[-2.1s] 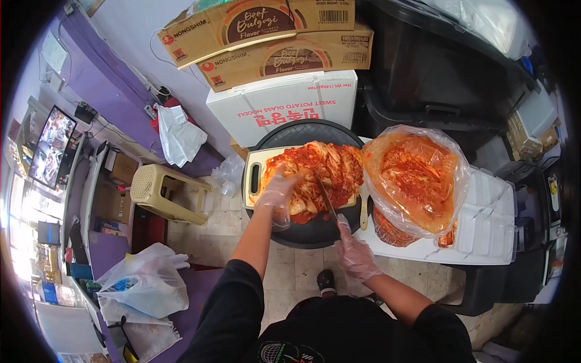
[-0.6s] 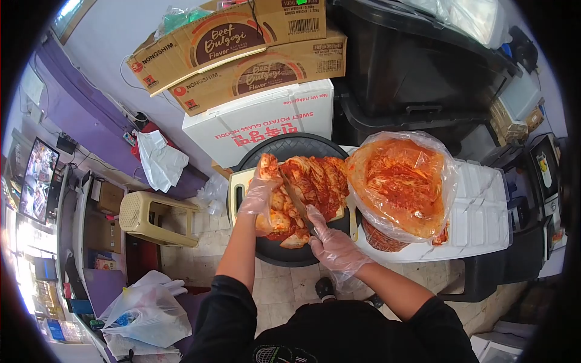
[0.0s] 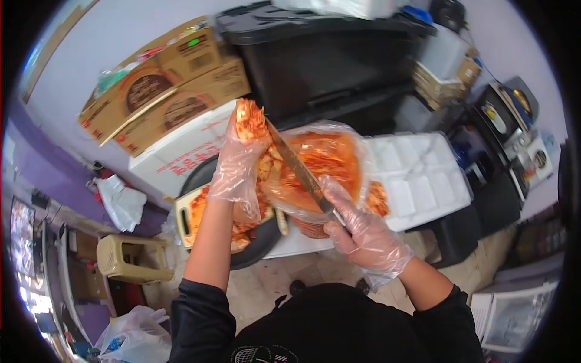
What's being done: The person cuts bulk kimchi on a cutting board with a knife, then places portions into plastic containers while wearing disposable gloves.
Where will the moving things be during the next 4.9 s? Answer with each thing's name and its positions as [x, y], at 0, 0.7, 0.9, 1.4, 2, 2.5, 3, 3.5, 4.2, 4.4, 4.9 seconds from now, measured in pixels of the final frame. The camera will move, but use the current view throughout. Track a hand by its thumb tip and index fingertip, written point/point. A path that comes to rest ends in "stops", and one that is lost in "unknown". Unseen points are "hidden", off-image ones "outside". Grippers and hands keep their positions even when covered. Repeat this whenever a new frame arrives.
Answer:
kitchen knife: [309, 180] [439, 209] [435, 216] [431, 216] [441, 212] [430, 209] [433, 213] [438, 205] [440, 211] [440, 214] [432, 215]
handful of cut kimchi: [251, 124] [413, 179] [411, 185] [407, 190] [406, 196] stops
small kimchi piece: hidden hidden hidden hidden hidden hidden hidden [373, 154] [359, 164] stops
left hand: [270, 139]/[252, 104] [416, 191]/[407, 168] [413, 196]/[406, 172] [403, 208]/[399, 206] [404, 204]/[399, 194] [401, 203]/[392, 191] [404, 195]/[397, 186] [394, 156]/[387, 153] [397, 190]/[391, 185] [394, 200]/[389, 197] [399, 188]/[394, 185]
right hand: [334, 229]/[328, 186] [448, 236]/[447, 216] [445, 239]/[442, 223] [442, 238]/[438, 225] [452, 235]/[448, 221] [440, 230]/[435, 216] [446, 239]/[442, 225] [449, 227]/[444, 213] [453, 234]/[448, 220] [455, 240]/[450, 224] [449, 240]/[442, 228]

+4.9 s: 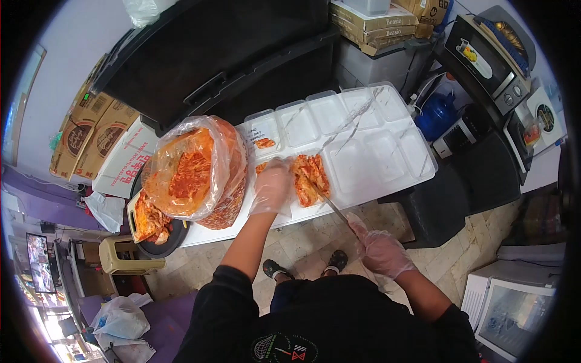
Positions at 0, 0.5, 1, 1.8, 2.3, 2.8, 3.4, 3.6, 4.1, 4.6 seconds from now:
kitchen knife: [333, 207] [258, 175] [160, 214] [162, 206] [139, 209] [124, 217] [121, 220] [138, 221] [101, 195] [230, 106]
handful of cut kimchi: hidden hidden [144, 206] [153, 193] [117, 193] [104, 204] [103, 206] [119, 208] [68, 184] [172, 86]
left hand: [285, 172]/[283, 168] [94, 237]/[90, 232] [126, 232]/[122, 228] [159, 197]/[169, 185] [142, 193]/[134, 180] [131, 202]/[122, 193] [129, 206]/[120, 193] [141, 214]/[133, 198] [90, 175]/[82, 159] [198, 97]/[182, 79]
right hand: [358, 245]/[355, 224] [302, 229]/[296, 195] [177, 237]/[170, 219] [167, 223]/[167, 205] [146, 231]/[147, 212] [135, 241]/[130, 222] [135, 238]/[125, 215] [150, 237]/[142, 215] [113, 222]/[113, 197] [255, 132]/[250, 101]

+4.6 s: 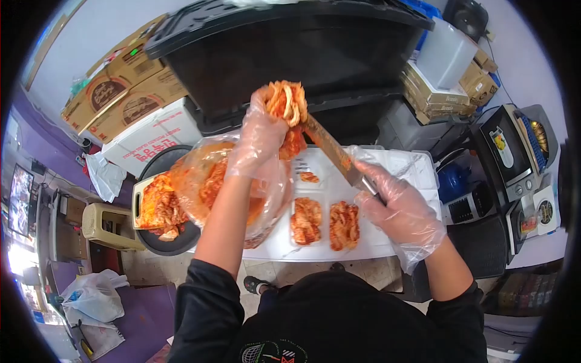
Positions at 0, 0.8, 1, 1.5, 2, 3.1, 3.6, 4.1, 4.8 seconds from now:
kitchen knife: [341, 160] [350, 181] [345, 180] [345, 175] [356, 177] [351, 190] [304, 174] [174, 207] [155, 215]
handful of cut kimchi: [287, 107] [323, 160] [318, 162] [319, 162] [325, 160] [313, 166] [313, 166] hidden hidden
left hand: [282, 119]/[271, 90] [309, 168]/[303, 154] [304, 168]/[300, 157] [312, 163]/[303, 145] [323, 158]/[322, 150] [292, 146]/[281, 122] [97, 197]/[90, 177] [88, 215]/[99, 198] [111, 204]/[119, 189]
right hand: [364, 199]/[360, 162] [360, 202]/[355, 185] [354, 199]/[350, 183] [354, 196]/[349, 181] [372, 208]/[367, 188] [366, 217]/[359, 197] [333, 226]/[329, 197] [189, 240]/[188, 219] [138, 254]/[141, 251]

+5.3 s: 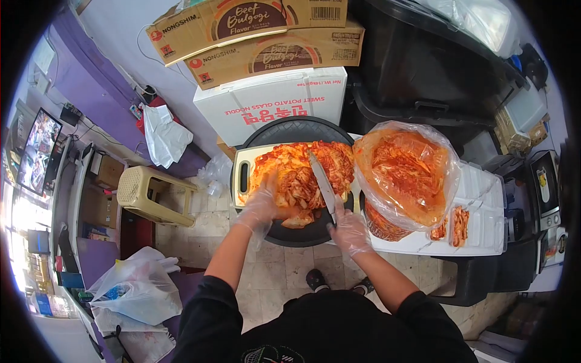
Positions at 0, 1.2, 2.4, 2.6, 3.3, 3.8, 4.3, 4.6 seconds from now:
kitchen knife: [327, 191] [335, 203] [325, 208] [323, 204] [384, 164] [510, 190] [490, 199] [486, 200]
handful of cut kimchi: [300, 188] [303, 187] [308, 178] [307, 174] [325, 111] [482, 149] [464, 171] [460, 175]
left hand: [295, 210]/[270, 169] [304, 219]/[302, 208] [318, 201]/[295, 163] [316, 195]/[298, 159] [341, 140]/[314, 91] [486, 168]/[476, 130] [468, 187]/[461, 160] [462, 188]/[454, 166]
right hand: [330, 227]/[342, 199] [348, 243]/[349, 225] [325, 233]/[331, 215] [324, 231]/[330, 213] [384, 211]/[386, 175] [504, 220]/[506, 198] [485, 218]/[484, 205] [482, 220]/[479, 209]

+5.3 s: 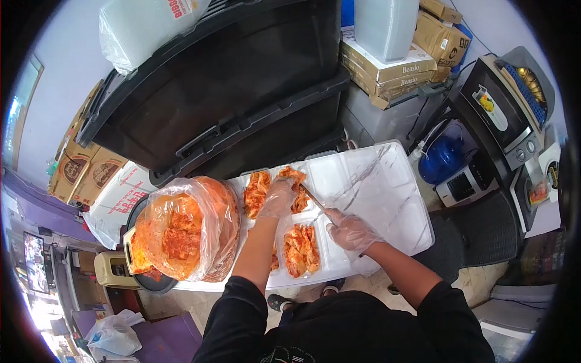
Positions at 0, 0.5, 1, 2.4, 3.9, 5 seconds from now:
kitchen knife: [320, 205] [325, 208] [317, 202] [320, 227] [336, 226] [172, 266]
small kimchi piece: hidden hidden hidden hidden [331, 173] [254, 238]
left hand: [296, 189]/[295, 180] [301, 189]/[295, 179] [304, 200]/[301, 193] [253, 192]/[252, 191] [321, 174]/[321, 170] [107, 266]/[106, 260]
right hand: [330, 226]/[327, 210] [344, 239]/[342, 219] [328, 232]/[329, 216] [338, 250]/[333, 231] [362, 254]/[355, 236] [212, 297]/[202, 278]

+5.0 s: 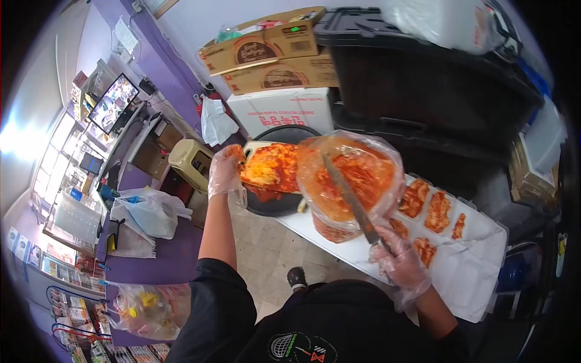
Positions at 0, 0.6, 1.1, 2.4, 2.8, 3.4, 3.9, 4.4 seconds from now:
kitchen knife: [354, 203] [302, 178] [306, 179] [295, 180] [289, 179] [284, 176] [290, 164] [284, 175]
pile of saucy kimchi scraps: [289, 167] [289, 167] [289, 167] [286, 164] [280, 163] [277, 163] [287, 166] [279, 172]
left hand: [241, 153]/[243, 147] [249, 151]/[251, 145] [262, 159]/[267, 150] [267, 166]/[268, 155] [267, 165]/[269, 154] [266, 164]/[268, 152] [283, 183]/[282, 152] [273, 172]/[279, 141]
right hand: [376, 252]/[373, 231] [291, 201]/[303, 189] [296, 198]/[309, 187] [279, 207]/[291, 195] [275, 209]/[286, 195] [273, 200]/[284, 187] [284, 185]/[296, 175] [276, 203]/[287, 193]

